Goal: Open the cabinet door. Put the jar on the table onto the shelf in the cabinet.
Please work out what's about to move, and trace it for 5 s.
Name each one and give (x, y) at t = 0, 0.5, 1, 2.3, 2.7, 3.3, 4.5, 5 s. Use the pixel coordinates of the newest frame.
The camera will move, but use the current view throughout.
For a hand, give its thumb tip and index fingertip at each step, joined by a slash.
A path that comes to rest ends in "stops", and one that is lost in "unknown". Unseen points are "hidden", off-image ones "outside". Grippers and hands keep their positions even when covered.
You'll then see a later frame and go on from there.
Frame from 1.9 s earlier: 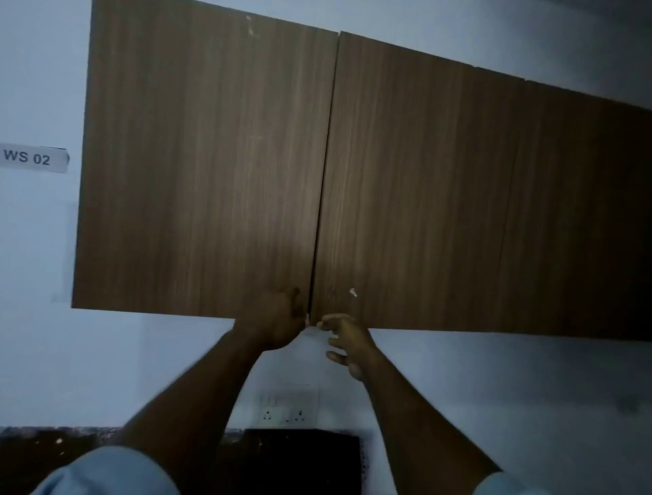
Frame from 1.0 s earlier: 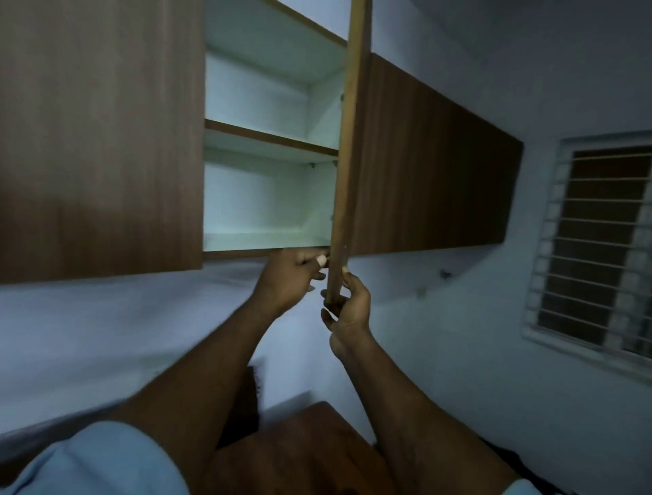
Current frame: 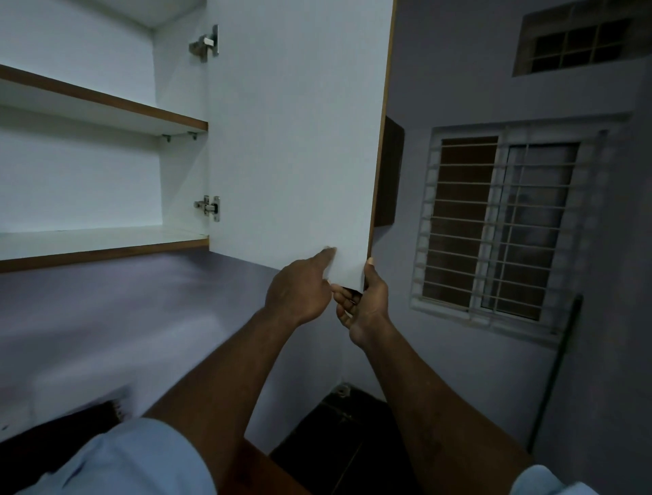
wooden cabinet door with white inside: (297, 133) (297, 142) (285, 211) stops
left hand: (326, 279)/(328, 244) (325, 289)/(330, 248) (129, 288)/(130, 263) outside unknown
right hand: (369, 260)/(341, 277) (359, 262)/(337, 277) (168, 289)/(178, 296) outside unknown

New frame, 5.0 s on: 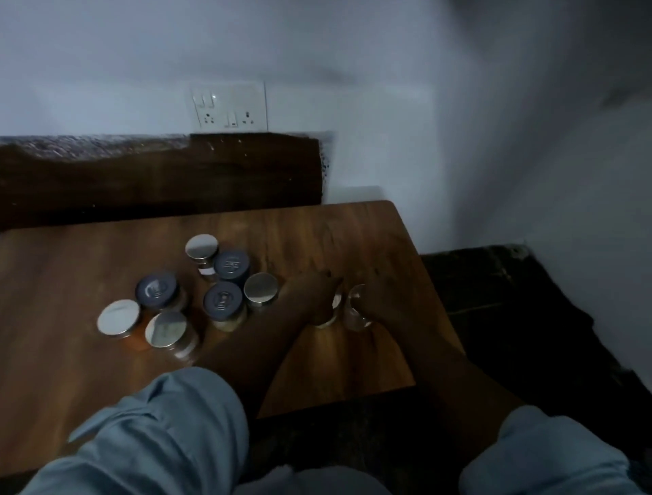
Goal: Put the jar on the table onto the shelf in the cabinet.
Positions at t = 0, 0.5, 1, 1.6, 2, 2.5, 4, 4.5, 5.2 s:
steel-lidded jar of cinnamon sticks: (358, 307) (361, 298) (372, 138) outside outside outside outside outside outside
left hand: (336, 308)/(339, 278) (353, 302)/(358, 274) (380, 171)/(360, 133) outside outside outside outside outside outside
right hand: (358, 295)/(369, 280) (351, 303)/(366, 278) (379, 157)/(417, 113) outside outside outside outside outside outside

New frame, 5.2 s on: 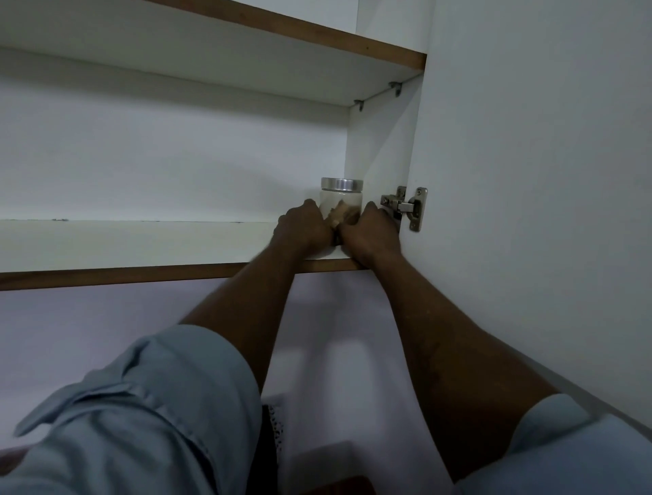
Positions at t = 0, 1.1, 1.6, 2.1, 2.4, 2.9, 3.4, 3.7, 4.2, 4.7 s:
steel-lidded jar of green seeds: hidden outside outside (250, 276) (285, 197) (292, 207) (287, 230) (287, 230) hidden hidden
left hand: (340, 231)/(315, 219) outside outside (273, 292)/(228, 230) (300, 197)/(265, 176) (290, 242)/(266, 233) (252, 293)/(269, 277) outside outside outside
right hand: (339, 219)/(358, 218) outside outside (212, 345)/(277, 257) (270, 228)/(296, 199) (295, 236)/(311, 228) (253, 329)/(256, 295) outside outside outside

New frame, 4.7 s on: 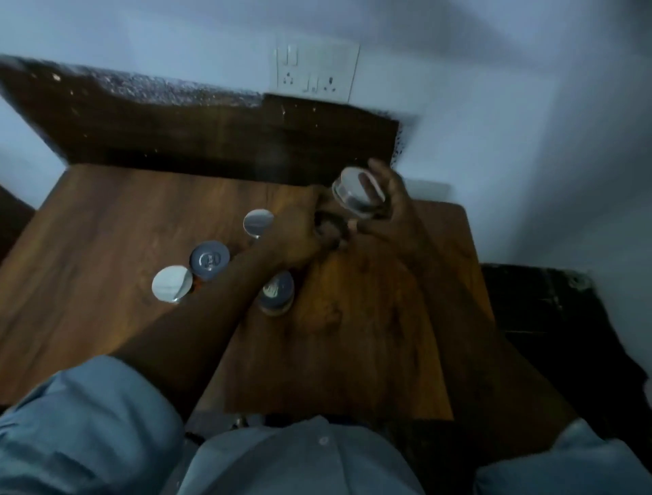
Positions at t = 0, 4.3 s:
steel-lidded jar of black spice: (348, 202) outside
grey-lidded jar of tan powder with spoon: (275, 292) outside
left hand: (340, 235)/(333, 200) outside
right hand: (355, 220)/(372, 168) outside

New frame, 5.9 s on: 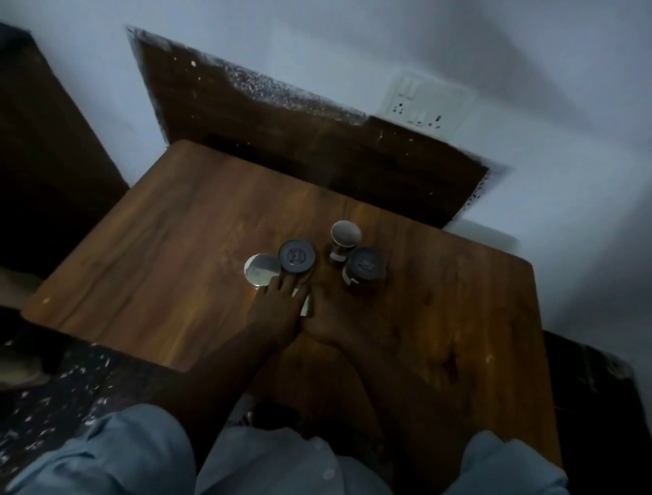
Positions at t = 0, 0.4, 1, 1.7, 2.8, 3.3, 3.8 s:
steel-lidded jar of bay leaves: (304, 303) (324, 281) outside outside hidden hidden outside
steel-lidded jar of orange powder: (262, 270) (262, 270) (262, 270) (262, 270) (262, 270) (262, 276) (295, 150)
left hand: (297, 326)/(305, 283) (331, 299)/(322, 251) outside outside unknown
right hand: (296, 311)/(304, 288) (323, 296)/(328, 266) outside outside (308, 223)/(316, 212) (261, 286)/(281, 253) (281, 175)/(325, 150)

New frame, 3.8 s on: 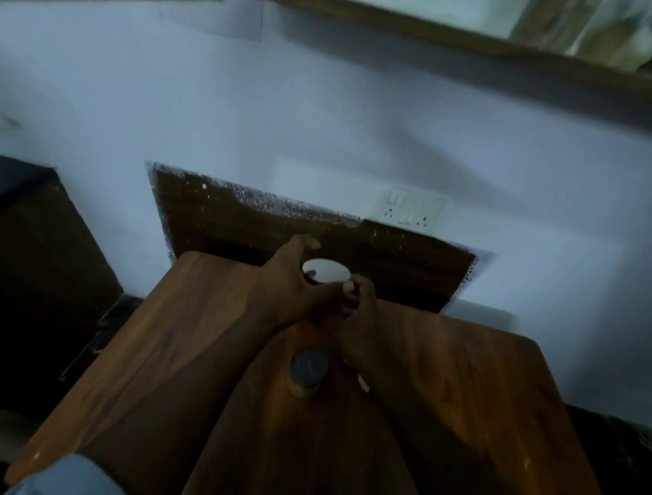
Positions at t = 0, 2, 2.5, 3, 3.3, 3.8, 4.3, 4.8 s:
steel-lidded jar of orange powder: (324, 291) hidden hidden hidden outside stops
grey-lidded jar of dark seeds with spoon: hidden (379, 369) (383, 366) (403, 251) (467, 43) outside outside hidden
left hand: (344, 286)/(317, 248) (370, 379)/(378, 350) (384, 394)/(375, 338) (414, 260)/(391, 228) (483, 17)/outside outside outside (332, 268)/(338, 244)
right hand: (311, 311)/(343, 277) (378, 375)/(396, 348) (379, 368)/(404, 343) (428, 272)/(447, 233) (486, 76)/(547, 4) outside outside (334, 263)/(334, 253)

